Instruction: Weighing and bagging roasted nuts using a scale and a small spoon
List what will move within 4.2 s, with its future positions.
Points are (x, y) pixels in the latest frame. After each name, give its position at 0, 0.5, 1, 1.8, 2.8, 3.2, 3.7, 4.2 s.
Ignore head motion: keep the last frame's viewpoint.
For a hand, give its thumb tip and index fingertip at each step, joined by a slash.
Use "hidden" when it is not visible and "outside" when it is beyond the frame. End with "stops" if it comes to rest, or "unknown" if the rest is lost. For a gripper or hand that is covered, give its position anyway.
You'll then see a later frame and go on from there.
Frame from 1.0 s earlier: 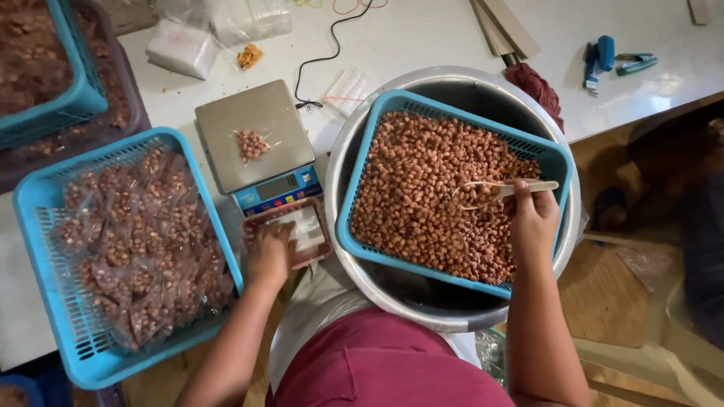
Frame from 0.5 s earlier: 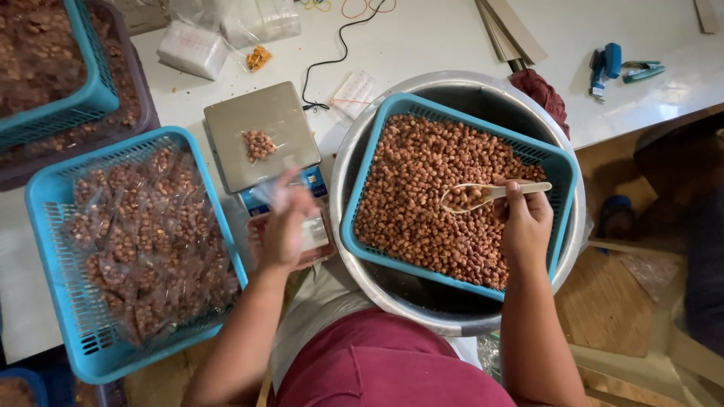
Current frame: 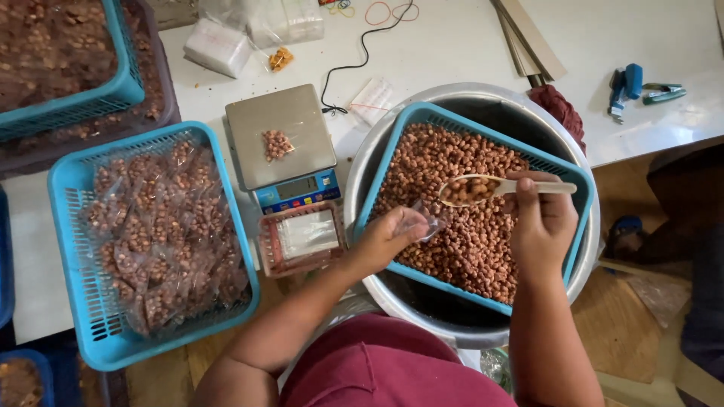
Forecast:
small cream plastic spoon: (503, 187) (499, 187) (517, 232) (508, 217) (521, 225) (510, 219) (533, 217) (514, 224)
small clear bag of nuts: (277, 145) (277, 145) (277, 145) (424, 239) (264, 141) (264, 141) (264, 141) hidden
small clear bag of nuts: (421, 222) (419, 226) (268, 119) (264, 118) (345, 147) (427, 242) (375, 201) (287, 127)
left hand: (427, 233)/(426, 223) (418, 219)/(429, 209) (293, 139)/(286, 125) (428, 261)/(443, 215) (332, 129)/(331, 126) (430, 266)/(441, 218) (377, 202)/(383, 200) (304, 129)/(279, 106)
right hand: (518, 180)/(506, 184) (525, 178)/(513, 179) (540, 232)/(535, 233) (530, 219)/(520, 213) (545, 223)/(537, 221) (530, 212)/(518, 211) (552, 212)/(548, 211) (536, 223)/(532, 223)

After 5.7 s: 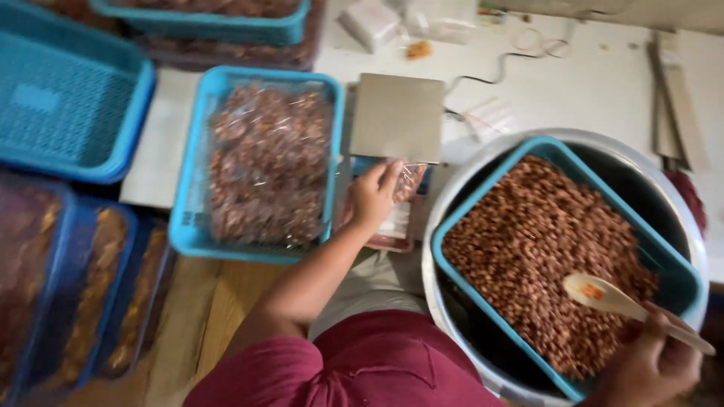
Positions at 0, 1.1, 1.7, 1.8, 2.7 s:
small cream plastic spoon: (631, 309) (605, 277) (607, 274) (595, 270) (644, 255)
small clear plastic bag: hidden hidden (398, 166) (437, 195) (513, 247)
left hand: (397, 165)/(402, 159) (379, 225)/(387, 209) (414, 173)/(426, 177) (443, 196)/(448, 202) (515, 249)/(533, 233)
right hand: (659, 314)/(653, 308) (623, 276)/(609, 279) (633, 275)/(621, 272) (621, 268)/(609, 266) (675, 259)/(658, 254)

